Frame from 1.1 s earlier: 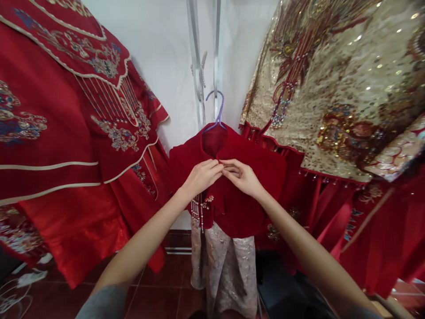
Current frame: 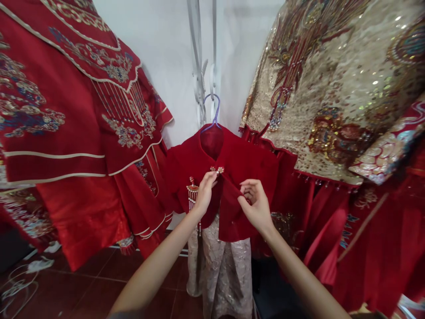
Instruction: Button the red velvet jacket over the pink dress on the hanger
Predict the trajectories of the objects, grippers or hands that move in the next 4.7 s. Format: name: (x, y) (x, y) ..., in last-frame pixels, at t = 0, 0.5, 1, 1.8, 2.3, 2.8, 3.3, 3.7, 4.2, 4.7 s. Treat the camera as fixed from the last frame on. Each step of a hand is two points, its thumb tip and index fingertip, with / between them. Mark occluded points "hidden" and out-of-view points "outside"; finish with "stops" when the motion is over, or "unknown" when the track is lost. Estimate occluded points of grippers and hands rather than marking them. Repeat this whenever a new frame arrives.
red velvet jacket: (223, 184) (221, 183) (218, 183) (218, 181) (218, 179) (217, 179) (216, 180) (219, 183) stops
left hand: (215, 175)/(219, 175) (185, 192)/(201, 189) (191, 194)/(191, 193) (190, 188)/(189, 182) (189, 185)/(191, 182) (193, 186)/(193, 182) (193, 195)/(193, 190) (202, 212)/(201, 204) (205, 215)/(204, 205) (201, 214)/(201, 208)
right hand: (238, 196)/(241, 186) (205, 215)/(199, 202) (198, 201)/(202, 198) (198, 197)/(201, 196) (197, 183)/(196, 181) (196, 182)/(194, 180) (206, 193)/(204, 191) (209, 209)/(211, 205) (207, 206)/(212, 210) (206, 209)/(211, 212)

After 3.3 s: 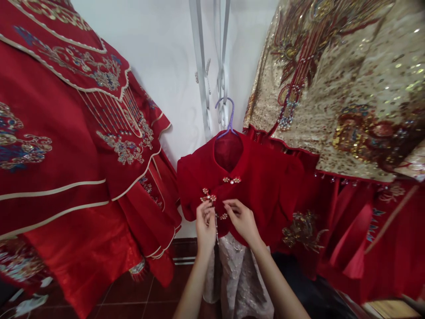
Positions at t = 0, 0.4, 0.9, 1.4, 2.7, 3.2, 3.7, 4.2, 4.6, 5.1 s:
left hand: (213, 209)/(210, 203) (224, 225)/(220, 216) (226, 227)/(222, 216) (222, 228)/(220, 220) (219, 228)/(221, 223) (212, 224)/(211, 219) (221, 226)/(219, 219) (223, 225)/(223, 219) (221, 229)/(221, 224) (218, 230)/(217, 229)
right hand: (227, 205)/(224, 203) (229, 220)/(229, 215) (228, 219)/(233, 221) (229, 223)/(233, 224) (227, 224)/(229, 217) (248, 230)/(248, 226) (243, 231)/(243, 229) (234, 227)/(234, 220) (229, 228)/(228, 224) (223, 232)/(224, 227)

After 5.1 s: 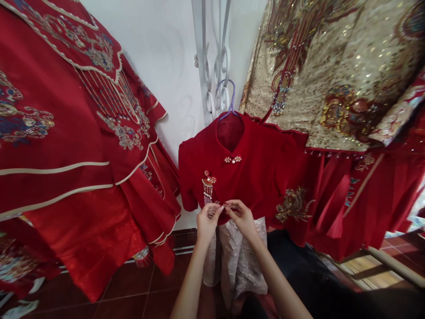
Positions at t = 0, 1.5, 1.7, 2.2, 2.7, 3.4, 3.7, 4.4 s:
red velvet jacket: (236, 172) (235, 174) (235, 174) (238, 174) (234, 173) (232, 137) (175, 187) (197, 200)
pink sleeveless dress: (235, 257) (235, 257) (235, 257) (235, 257) (235, 257) (235, 257) (234, 220) (236, 218)
left hand: (221, 207)/(220, 207) (212, 176)/(213, 177) (221, 170)/(222, 168) (235, 163)/(234, 161) (226, 155)/(226, 149) (178, 129)/(179, 125) (163, 147)/(165, 145) (194, 144)/(197, 144)
right hand: (226, 208)/(226, 204) (228, 215)/(227, 210) (231, 218)/(232, 214) (238, 215)/(237, 212) (238, 173)/(237, 167) (261, 136)/(278, 124) (266, 137)/(274, 140) (273, 136)/(269, 135)

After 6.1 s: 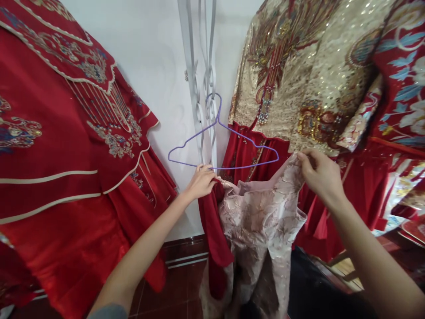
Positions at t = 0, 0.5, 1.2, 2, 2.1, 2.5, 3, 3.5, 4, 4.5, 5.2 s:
red velvet jacket: (214, 230) (204, 228) (207, 234) (208, 231) (204, 224) (171, 216) (171, 214) (177, 220) (172, 207) (175, 211) (189, 200)
pink sleeveless dress: (258, 239) (252, 232) (257, 231) (254, 232) (251, 232) (234, 230) (233, 229) (238, 232) (235, 231) (237, 231) (239, 229)
purple clothes hanger: (218, 128) (217, 128) (217, 129) (218, 126) (221, 125) (223, 121) (224, 122) stops
left hand: (215, 180)/(219, 181) (215, 185)/(219, 186) (220, 189)/(224, 189) (219, 182)/(222, 182) (206, 171)/(209, 170) (157, 167)/(157, 167) (162, 165)/(162, 165) (161, 171)/(161, 170) (163, 160)/(162, 159) (167, 159)/(166, 156) (182, 148)/(181, 146)
right hand: (300, 157)/(296, 158) (291, 139)/(288, 140) (286, 130)/(283, 130) (259, 144)/(257, 148) (262, 141)/(262, 147) (264, 136)/(267, 144) (265, 135)/(269, 143) (264, 134)/(271, 142) (265, 133)/(269, 141) (267, 131)/(268, 136) (263, 135)/(266, 142)

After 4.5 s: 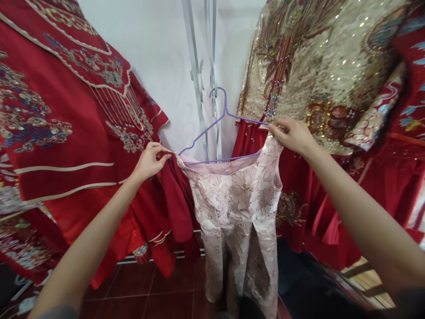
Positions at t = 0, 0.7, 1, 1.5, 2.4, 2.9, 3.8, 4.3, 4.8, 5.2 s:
red velvet jacket: (178, 202) (191, 193) (172, 195) (200, 147) (209, 154) (226, 146) (222, 144) (234, 170) stops
pink sleeveless dress: (238, 226) (240, 226) (235, 223) (232, 254) stops
left hand: (171, 154)/(171, 152) (185, 145)/(185, 143) (169, 151)/(168, 151) (202, 125)/(198, 124) (192, 130)/(191, 130) (182, 129)/(180, 130) (183, 140)/(178, 142) (223, 156)/(220, 151) (222, 161)/(217, 157) (222, 164)/(224, 160)
right hand: (269, 127)/(272, 133) (266, 132)/(269, 139) (260, 132)/(266, 141) (273, 122)/(274, 137) (224, 160)/(224, 159) (265, 135)/(262, 130) (254, 140)/(262, 141) (227, 162)/(230, 157) (227, 157)/(229, 156) (227, 154)/(230, 155)

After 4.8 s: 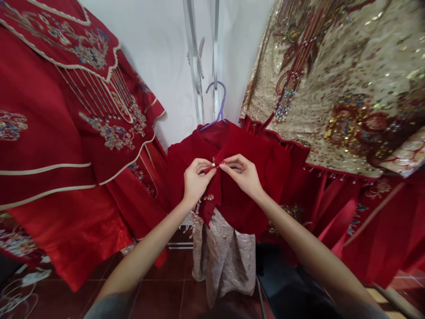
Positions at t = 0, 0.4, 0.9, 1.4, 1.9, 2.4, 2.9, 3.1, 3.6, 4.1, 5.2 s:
red velvet jacket: (227, 180) (228, 181) (228, 178) (228, 177) (228, 176) (226, 177) (217, 180) (218, 178) (220, 180) stops
left hand: (216, 169)/(212, 164) (216, 173)/(219, 168) (226, 167)/(219, 168) (226, 167)/(223, 170) (224, 165)/(224, 168) (217, 161)/(221, 169) unknown
right hand: (222, 167)/(225, 164) (222, 163)/(226, 163) (225, 165)/(225, 160) (228, 165)/(222, 159) (227, 164)/(222, 159) (233, 195)/(238, 178) (211, 211)/(210, 192) (209, 207)/(205, 192) (204, 197)/(209, 193) (204, 189)/(204, 185) (219, 197)/(219, 192)

